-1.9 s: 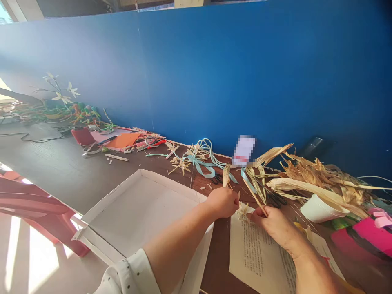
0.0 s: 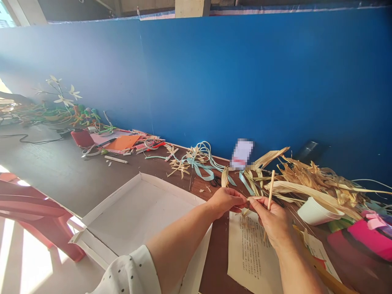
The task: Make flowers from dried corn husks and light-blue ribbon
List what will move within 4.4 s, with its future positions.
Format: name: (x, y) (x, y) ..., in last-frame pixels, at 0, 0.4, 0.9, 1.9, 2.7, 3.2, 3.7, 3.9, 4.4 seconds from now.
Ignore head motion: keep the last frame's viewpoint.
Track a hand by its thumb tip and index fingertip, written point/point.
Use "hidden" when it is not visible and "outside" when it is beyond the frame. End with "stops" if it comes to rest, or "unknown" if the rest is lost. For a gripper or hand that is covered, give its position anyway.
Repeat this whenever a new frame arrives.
thin wooden stick: (270, 200) (268, 200) (268, 200) hidden (247, 195) (244, 197) (246, 192) (262, 190) (245, 194)
small corn husk petal: (249, 199) (252, 197) (252, 198) (247, 190) (246, 193) (246, 192) stops
left hand: (251, 200)/(245, 202) (251, 199)/(245, 201) (249, 201)/(246, 201) (247, 192)/(244, 196) (250, 194)/(244, 197) (244, 195)/(241, 196) stops

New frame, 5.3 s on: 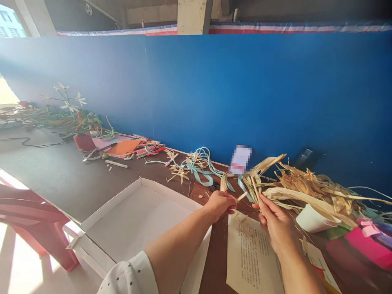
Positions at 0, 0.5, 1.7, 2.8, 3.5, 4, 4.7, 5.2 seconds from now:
thin wooden stick: (259, 198) (241, 203) (256, 201) (261, 217) (260, 202) (255, 203) (244, 202) (249, 203)
small corn husk petal: (242, 197) (239, 199) (240, 196) (248, 203) (246, 200) (243, 198) (243, 205) (248, 208)
left hand: (241, 201)/(237, 203) (239, 201)/(235, 203) (238, 202)/(234, 204) (242, 202)/(246, 202) (245, 198)/(243, 199) (245, 196)/(238, 198) (247, 209)/(241, 207) (247, 210)/(243, 209)
right hand: (258, 200)/(256, 192) (242, 205)/(238, 198) (257, 202)/(255, 192) (261, 198)/(251, 205) (248, 203)/(245, 201) (254, 200)/(245, 198) (244, 203)/(242, 211) (251, 202)/(255, 218)

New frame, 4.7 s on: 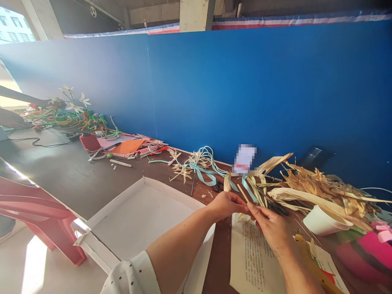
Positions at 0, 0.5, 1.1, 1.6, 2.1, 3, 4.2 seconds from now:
thin wooden stick: (249, 203) (254, 204) (269, 218) (268, 218) (266, 205) (264, 213) (257, 205)
small corn husk petal: (247, 206) (253, 209) (252, 211) (251, 209) (249, 208) (240, 216) hidden
left hand: (252, 210)/(246, 208) (252, 211)/(247, 210) (252, 213)/(249, 212) (256, 211)/(250, 212) (250, 201)/(245, 206) (240, 219)/(236, 216) (234, 205)/(233, 206)
right hand: (249, 204)/(247, 211) (256, 203)/(260, 219) (253, 202)/(254, 206) (252, 202)/(252, 208) (251, 210)/(252, 212) (257, 222)/(255, 225) (254, 214)/(255, 219)

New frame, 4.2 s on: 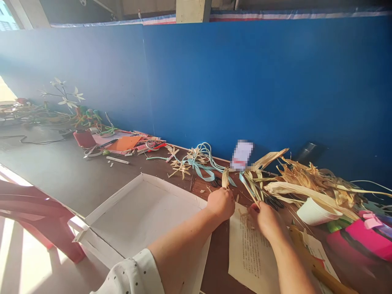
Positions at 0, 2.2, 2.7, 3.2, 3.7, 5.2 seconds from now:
thin wooden stick: (254, 199) (274, 203) (271, 204) (256, 198) (242, 194) (244, 197)
small corn husk petal: (236, 200) (253, 200) (254, 197) (248, 191) (241, 193) (241, 194)
left hand: (232, 199)/(231, 201) (251, 202)/(248, 202) (250, 201)/(249, 202) (246, 193)/(245, 195) (243, 197)/(242, 199) (242, 197)/(239, 197)
right hand: (251, 208)/(252, 212) (254, 196)/(253, 202) (252, 198)/(251, 200) unknown

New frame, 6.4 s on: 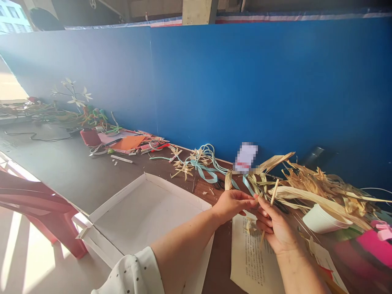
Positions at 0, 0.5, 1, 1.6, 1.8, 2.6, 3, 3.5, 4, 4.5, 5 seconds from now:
thin wooden stick: (270, 209) (251, 204) (257, 202) (260, 200) (273, 219) (273, 220) (250, 204) (285, 217) (289, 215) (289, 215) (280, 216)
small corn husk petal: (255, 198) (251, 196) (252, 203) (254, 201) (246, 195) (248, 198) (249, 204) (250, 199) (249, 219) hidden hidden
left hand: (258, 201)/(255, 203) (251, 196)/(248, 200) (251, 205)/(248, 207) (248, 202)/(246, 203) (244, 198)/(242, 199) (247, 201)/(243, 202) (251, 207)/(245, 207) (248, 203)/(245, 206) (247, 214)/(248, 217) (246, 205)/(238, 201) (243, 197)/(242, 199)
right hand: (259, 198)/(254, 196) (252, 205)/(247, 199) (255, 200)/(252, 218) (262, 197)/(267, 221) (273, 196)/(270, 217) (272, 196)/(267, 218) (249, 200)/(256, 223) (291, 195)/(286, 217) (302, 197)/(288, 217) (299, 196)/(286, 215) (278, 196)/(268, 206)

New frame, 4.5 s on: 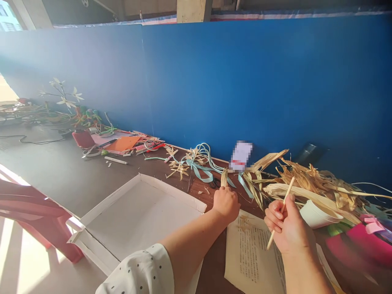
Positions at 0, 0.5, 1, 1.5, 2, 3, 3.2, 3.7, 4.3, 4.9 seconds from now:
thin wooden stick: (281, 212) (273, 213) (268, 207) (268, 209) (271, 208) (249, 198) (248, 196) (244, 198) (251, 194) (241, 198)
small corn husk petal: hidden (242, 195) (249, 199) (251, 199) (253, 198) (244, 192) (246, 191) (247, 194) (244, 195) (239, 195)
left hand: (241, 203)/(234, 199) (237, 195)/(237, 197) (247, 202)/(244, 202) (247, 202)/(246, 201) (250, 203)/(249, 201) (245, 192)/(243, 196) (243, 191)/(241, 195) (246, 195)/(244, 197) (239, 197)/(237, 198) (237, 197)/(236, 197)
right hand: (290, 193)/(278, 212) (270, 194)/(262, 203) (249, 200)/(250, 200) (249, 200)/(250, 200) (251, 197)/(253, 200) (250, 200)/(245, 194) (247, 200)/(244, 192) (244, 201)/(240, 192) (254, 197)/(254, 190) (242, 201)/(239, 193)

